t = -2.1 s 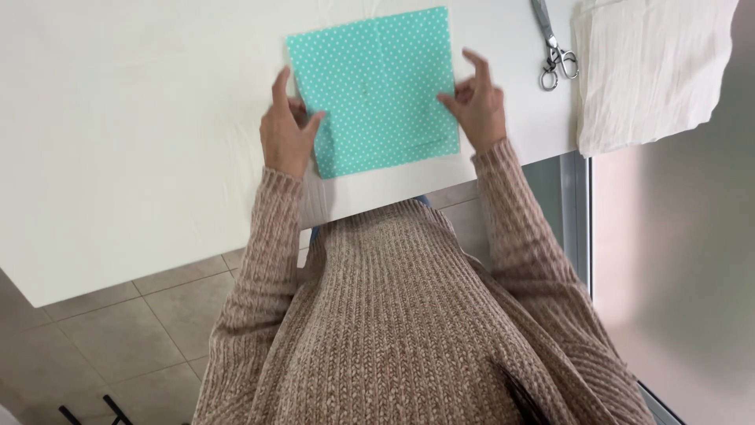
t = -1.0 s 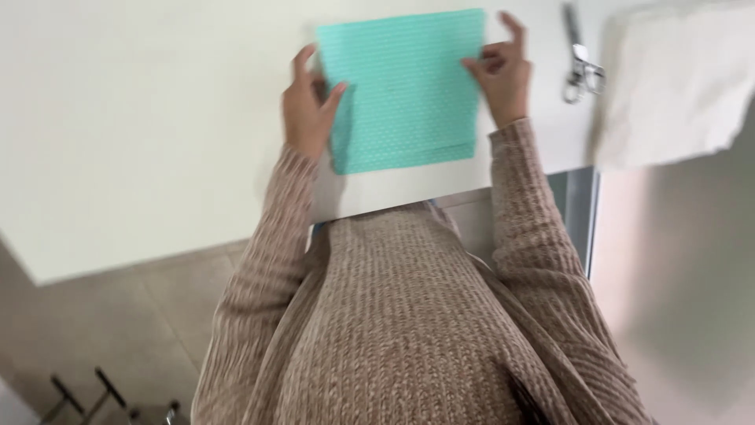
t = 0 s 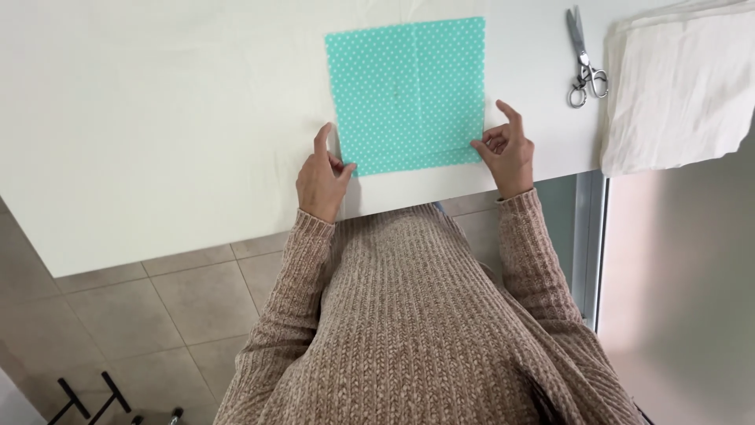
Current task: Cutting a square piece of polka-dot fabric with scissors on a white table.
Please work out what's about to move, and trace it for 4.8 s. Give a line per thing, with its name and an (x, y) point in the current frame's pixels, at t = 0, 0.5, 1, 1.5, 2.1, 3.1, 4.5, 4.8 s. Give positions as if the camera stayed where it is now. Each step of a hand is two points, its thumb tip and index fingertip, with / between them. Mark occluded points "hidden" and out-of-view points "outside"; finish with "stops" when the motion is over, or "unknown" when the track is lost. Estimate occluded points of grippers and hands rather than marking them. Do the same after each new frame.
turquoise polka-dot fabric square: (412, 98) (428, 79) stops
metal scissors: (584, 60) (584, 60) (584, 60) (554, 92) (406, 212) (399, 192) (394, 151) (392, 146)
left hand: (352, 167)/(327, 125) (398, 79)/(385, 42) (395, 79)/(386, 38) (343, 68)/(319, 30) (358, 189)/(364, 170) (366, 199)/(371, 178) stops
right hand: (475, 143)/(499, 103) (354, 99)/(357, 47) (494, 36)/outside (549, 113)/(563, 108) (401, 242)/(399, 215) (383, 208)/(394, 220) (380, 165)/(390, 188) (380, 159)/(390, 180)

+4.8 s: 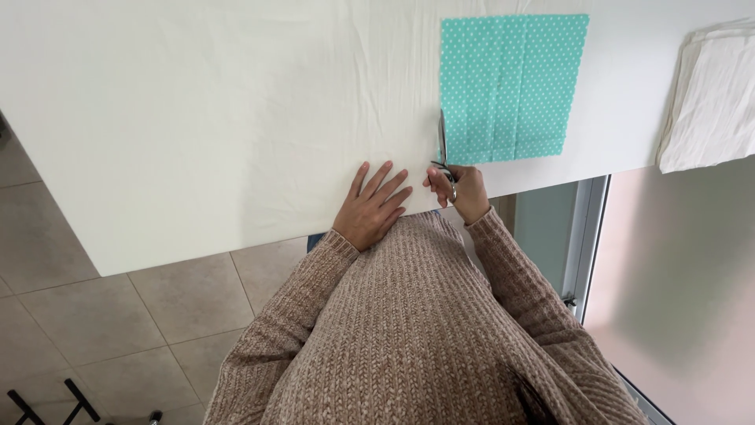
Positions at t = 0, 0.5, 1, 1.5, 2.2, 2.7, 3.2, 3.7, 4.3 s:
metal scissors: (444, 156) (445, 134) (447, 119) (450, 104) (453, 83) (454, 59) (481, 79) (649, 16) outside
left hand: (406, 206)/(413, 187) (406, 205)/(411, 186) (407, 205)/(411, 186) (407, 206)/(412, 187) (408, 203)/(413, 186) (410, 202)/(414, 184) (413, 203)/(419, 185) (509, 122)/(503, 83) (556, 53)/(556, 10)
right hand: (425, 168)/(432, 190) (430, 148)/(436, 173) (432, 130)/(438, 157) (432, 116)/(438, 144) (435, 94)/(440, 124) (435, 65)/(442, 101) (464, 103)/(473, 118) (649, 58)/(655, 43) (677, 17)/outside

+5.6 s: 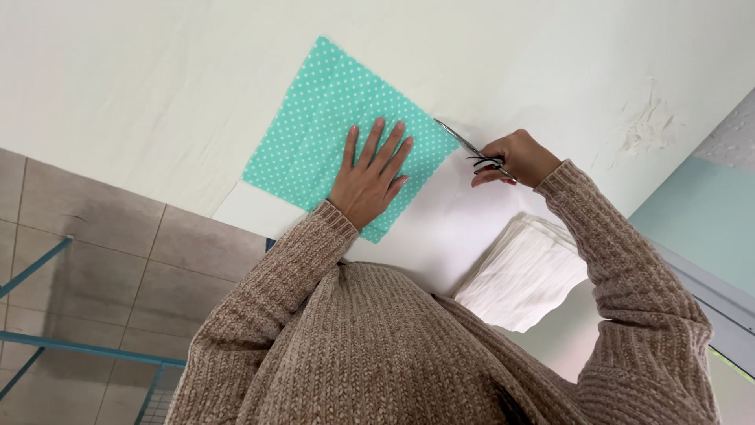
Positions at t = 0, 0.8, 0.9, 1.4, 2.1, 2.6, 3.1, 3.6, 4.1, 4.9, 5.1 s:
metal scissors: (472, 149) (461, 139) (462, 138) (456, 133) (446, 120) (442, 114) (442, 114) (434, 109) (426, 101) (410, 91) (404, 89)
left hand: (408, 171)/(415, 136) (408, 170)/(415, 136) (408, 171)/(415, 136) (410, 171)/(417, 137) (411, 171)/(419, 136) (411, 168)/(411, 131) (390, 138)/(384, 96) (390, 140)/(384, 96) (390, 142)/(385, 97) (387, 132)/(366, 85) (377, 122)/(355, 74)
right hand: (474, 184)/(485, 175) (463, 175)/(473, 166) (464, 175)/(475, 166) (456, 170)/(468, 159) (448, 158)/(460, 149) (445, 154)/(457, 144) (443, 154)/(456, 142) (435, 148)/(449, 139) (426, 143)/(441, 132) (413, 134)/(430, 125) (405, 134)/(424, 122)

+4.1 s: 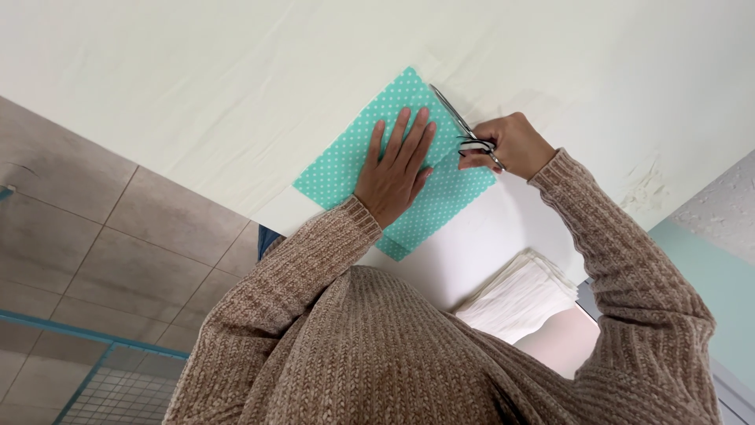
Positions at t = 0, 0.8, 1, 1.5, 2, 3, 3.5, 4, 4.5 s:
turquoise polka-dot fabric square: (399, 166) (399, 166) (399, 166) (399, 166) (399, 166) (362, 166) (471, 314) (502, 340) (495, 328)
metal scissors: (466, 129) (454, 117) (450, 115) (447, 108) (441, 104) (474, 156) (502, 215) stops
off-white fabric square: hidden hidden hidden hidden hidden hidden (586, 358) (544, 359) (518, 360)
left hand: (430, 162)/(435, 121) (430, 153)/(420, 107) (423, 142)/(411, 95) (427, 144)/(413, 95) (425, 146)/(412, 100) (337, 96)/(326, 76) (424, 311)/(433, 317) (482, 280)/(478, 272) (453, 271)/(458, 263)
right hand: (460, 167)/(474, 159) (450, 158)/(466, 151) (443, 156)/(462, 147) (442, 148)/(458, 139) (436, 142)/(449, 135) (462, 184)/(485, 157) (476, 323)/(484, 309) (515, 307)/(523, 305) (467, 286)/(476, 288)

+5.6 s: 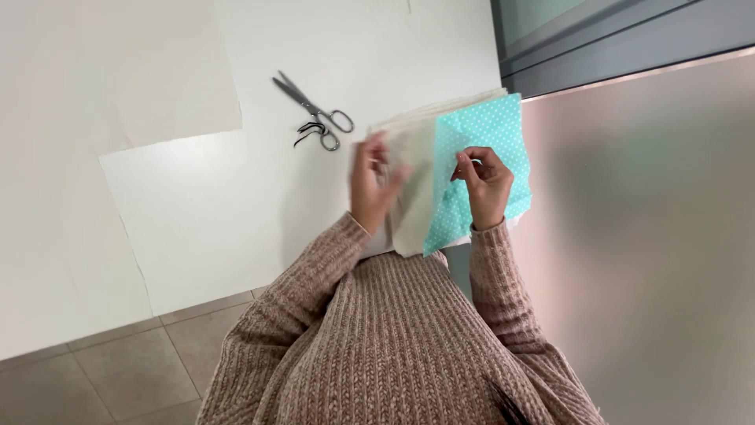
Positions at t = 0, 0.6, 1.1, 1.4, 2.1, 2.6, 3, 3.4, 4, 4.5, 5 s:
turquoise polka-dot fabric square: (474, 169) (380, 179) (298, 153) (329, 146) (368, 200) (405, 226) (421, 213) (454, 246) (421, 246) (405, 261) (404, 257)
large off-white fabric sheet: (68, 132) (68, 132) (28, 114) (61, 107) (123, 157) (163, 208) (185, 199) (184, 194) (161, 197) (151, 210) (151, 210)
left hand: (408, 160)/(385, 130) (316, 170)/(330, 144) (53, 156)/(17, 137) (52, 197)/(14, 187) (132, 238)/(96, 228) (142, 230)/(107, 223) (142, 232)/(110, 223) (180, 223)/(151, 210) (229, 227)/(210, 206) (337, 230)/(337, 202) (347, 247)/(344, 215)
right hand: (462, 155)/(462, 155) (425, 187)/(410, 143) (274, 90)/(280, 84) (316, 97)/(303, 94) (357, 182)/(343, 164) (393, 219)/(385, 215) (455, 174)/(451, 171) (451, 255)/(454, 251) (424, 239)/(407, 201) (410, 245)/(393, 207) (412, 243)/(392, 210)

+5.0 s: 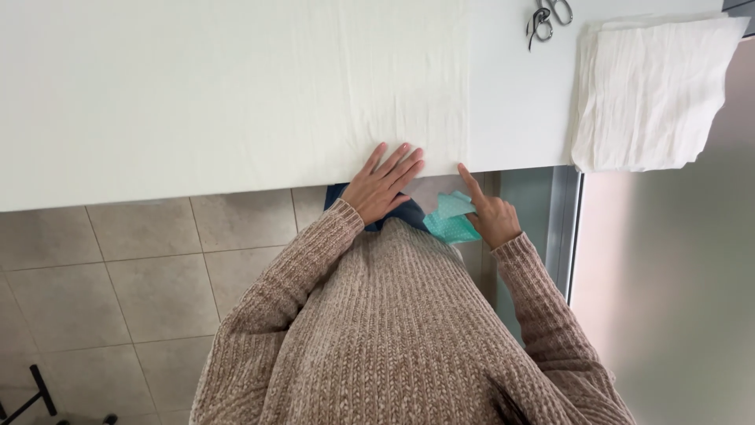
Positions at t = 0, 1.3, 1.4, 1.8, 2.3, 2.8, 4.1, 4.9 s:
turquoise polka-dot fabric square: (452, 220) (414, 133) (406, 125) (395, 125) (401, 121) (390, 136) (392, 137) (397, 130)
left hand: (412, 194)/(424, 162) (368, 131)/(360, 132) (363, 127)/(354, 126) (353, 148)/(344, 130) (350, 144)/(337, 118) (335, 118)/(323, 92) (336, 116)/(320, 81) (343, 186)/(327, 163)
right hand: (468, 209)/(462, 170) (479, 100)/(478, 111) (466, 102)/(471, 115) (449, 159)/(467, 115) (458, 158)/(475, 119) (445, 98)/(472, 58) (393, 120)/(414, 84) (397, 109)/(420, 75)

